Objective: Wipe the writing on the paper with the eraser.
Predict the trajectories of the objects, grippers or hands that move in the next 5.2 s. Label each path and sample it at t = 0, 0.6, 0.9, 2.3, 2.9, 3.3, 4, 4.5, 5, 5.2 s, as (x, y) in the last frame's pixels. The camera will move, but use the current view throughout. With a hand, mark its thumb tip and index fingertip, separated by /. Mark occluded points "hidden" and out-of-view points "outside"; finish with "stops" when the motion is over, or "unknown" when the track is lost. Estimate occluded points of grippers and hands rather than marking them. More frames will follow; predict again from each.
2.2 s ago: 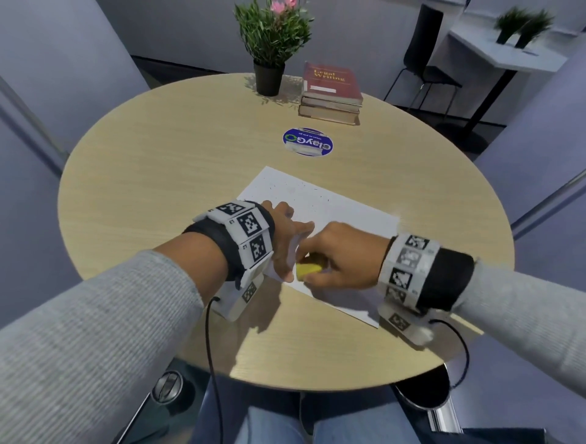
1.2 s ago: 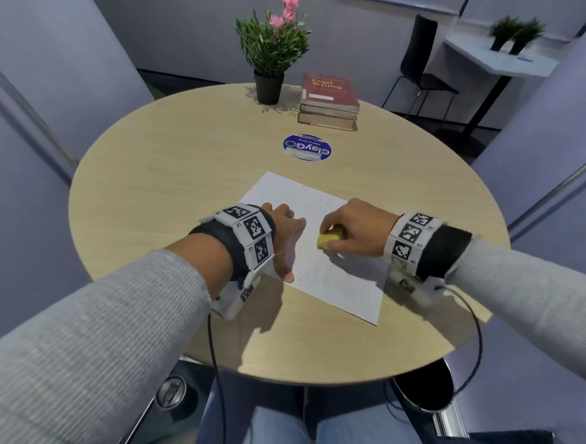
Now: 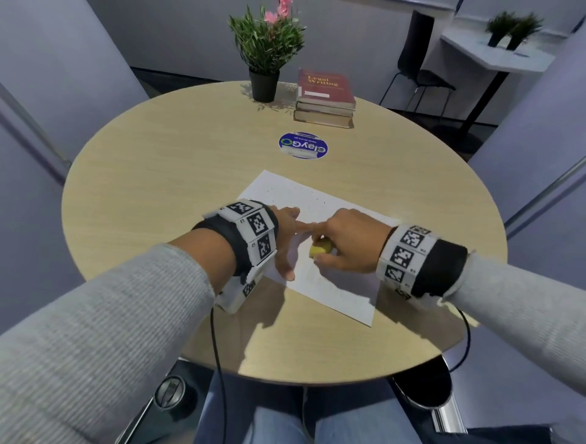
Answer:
yellow eraser: (320, 249) (318, 252) (318, 246) (333, 238) (322, 273) (329, 264) (337, 245) (337, 244) (324, 255) (330, 239)
left hand: (292, 274)/(317, 220) (293, 274)/(317, 224) (297, 266)/(318, 222) (296, 279)/(318, 219) (296, 281)/(316, 219) stops
right hand: (312, 255)/(310, 248) (309, 258)/(304, 250) (310, 253)/(308, 245) (326, 242)/(328, 234) (312, 278)/(318, 271) (318, 270)/(324, 264) (326, 253)/(327, 245) (329, 249)/(330, 240) (317, 259)/(313, 248) (321, 245)/(320, 237)

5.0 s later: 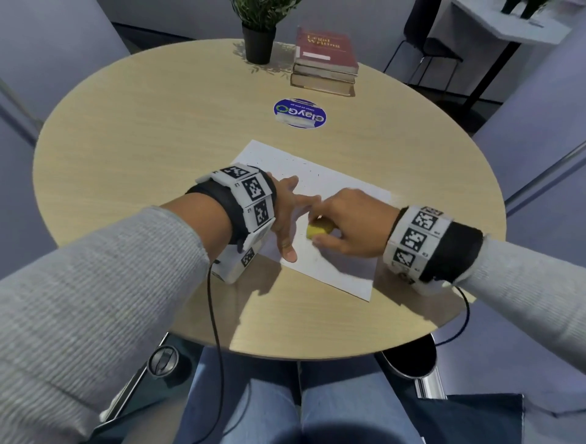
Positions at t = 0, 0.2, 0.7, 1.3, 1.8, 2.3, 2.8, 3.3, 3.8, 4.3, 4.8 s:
yellow eraser: (319, 230) (326, 213) (323, 248) (333, 220) (332, 227) (324, 256) (332, 245) (332, 227) (334, 238) (323, 262) (337, 229)
left hand: (291, 258)/(320, 192) (292, 259)/(319, 193) (288, 260)/(317, 194) (298, 267)/(333, 203) stops
right hand: (311, 234)/(308, 223) (316, 220)/(315, 211) (315, 253)/(318, 245) (327, 226)/(327, 216) (324, 233)/(308, 216) (316, 265)/(319, 260) (319, 254)/(322, 247) (324, 235)/(315, 225) (329, 246)/(320, 238) (322, 270)/(314, 262) (332, 237)/(324, 225)

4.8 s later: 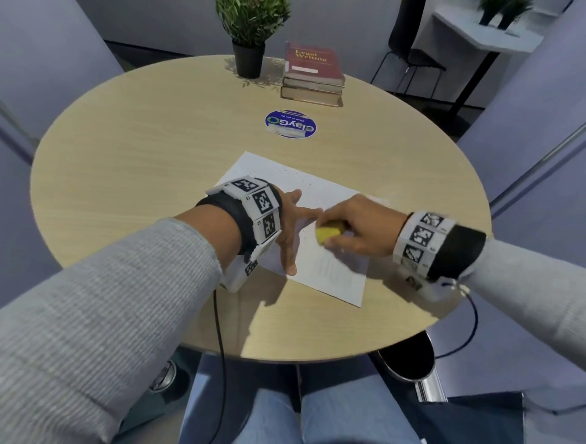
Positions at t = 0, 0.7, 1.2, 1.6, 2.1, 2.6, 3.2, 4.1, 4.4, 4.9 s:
yellow eraser: (329, 233) (332, 242) (335, 234) (325, 264) (326, 250) (340, 243) (335, 275) (349, 245) (346, 241) (339, 233)
left hand: (290, 272)/(321, 207) (291, 270)/(319, 206) (304, 278)/(332, 209) (303, 276)/(328, 207) (302, 278)/(329, 210) (303, 278)/(329, 207) (303, 278)/(329, 208) (318, 286)/(334, 212) (319, 293)/(327, 208) (318, 284)/(332, 208)
right hand: (325, 241)/(316, 230) (329, 250)/(319, 239) (331, 239)/(322, 231) (323, 270)/(316, 260) (324, 257)/(315, 247) (337, 251)/(327, 240) (336, 280)/(324, 269) (348, 251)/(336, 241) (344, 246)/(333, 236) (343, 236)/(327, 228)

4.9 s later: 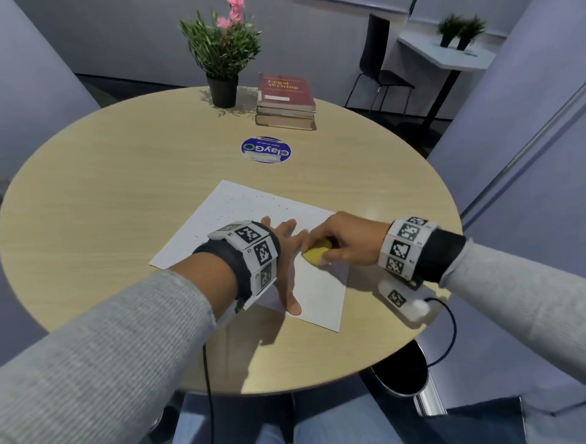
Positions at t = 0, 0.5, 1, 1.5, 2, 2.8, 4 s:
yellow eraser: (316, 255) (314, 258) (316, 261) (321, 288) (318, 303) (339, 274) (340, 283)
left hand: (298, 308)/(308, 230) (298, 311)/(308, 228) (298, 315)/(305, 228) (299, 308)/(308, 227) (298, 309)/(305, 228) (313, 320)/(323, 236) (316, 319)/(323, 233)
right hand: (319, 257)/(304, 250) (316, 263)/(302, 255) (318, 269)/(305, 260) (323, 291)/(306, 280) (322, 306)/(303, 296) (332, 282)/(327, 270) (329, 288)/(332, 281)

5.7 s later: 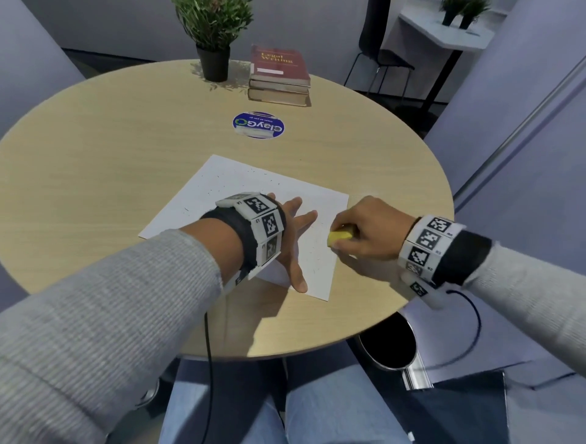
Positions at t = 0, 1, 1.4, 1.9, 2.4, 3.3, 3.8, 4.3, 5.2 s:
yellow eraser: (340, 237) (346, 222) (330, 229) (283, 238) (272, 204) (281, 206) (277, 243) (272, 235) (283, 248)
white sheet of paper: (247, 222) (240, 236) (244, 235) stops
left hand: (294, 276)/(311, 212) (271, 264)/(249, 196) (269, 266)/(242, 203) (269, 266)/(254, 209) (265, 266)/(247, 191) (267, 266)/(242, 201) (267, 266)/(246, 195) stops
right hand: (330, 241)/(332, 237) (338, 226)/(334, 219) (326, 232)/(320, 226) (279, 242)/(274, 228) (264, 215)/(264, 203) (271, 216)/(274, 206) (272, 251)/(269, 241) (267, 239)/(264, 229) (274, 254)/(274, 244)

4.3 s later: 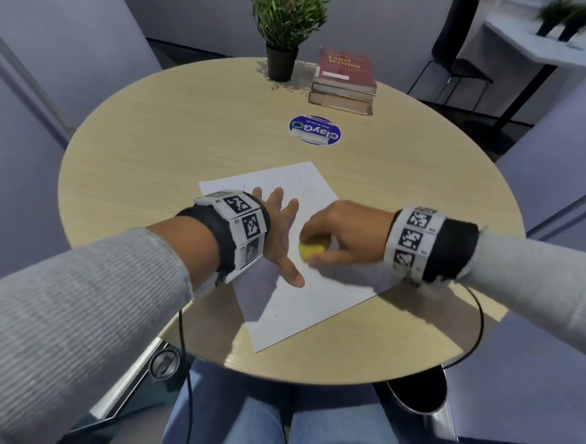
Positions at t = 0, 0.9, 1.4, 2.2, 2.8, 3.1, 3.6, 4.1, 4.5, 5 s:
yellow eraser: (312, 250) (322, 267) (331, 232) (334, 256) (331, 253) (344, 246) (344, 233) (348, 238) (338, 274) (349, 235)
left hand: (300, 281)/(293, 199) (299, 283)/(293, 198) (307, 295)/(313, 208) (307, 298)/(313, 209) (307, 298)/(313, 210) (306, 298)/(314, 209) (311, 298)/(322, 212) (317, 305)/(326, 215) stops
right hand: (306, 254)/(304, 242) (312, 272)/(312, 260) (320, 237)/(329, 228) (324, 261)/(327, 253) (320, 261)/(325, 249) (331, 255)/(336, 244) (333, 237)/(342, 231) (334, 244)/(342, 237) (329, 278)/(335, 271) (338, 240)/(344, 236)

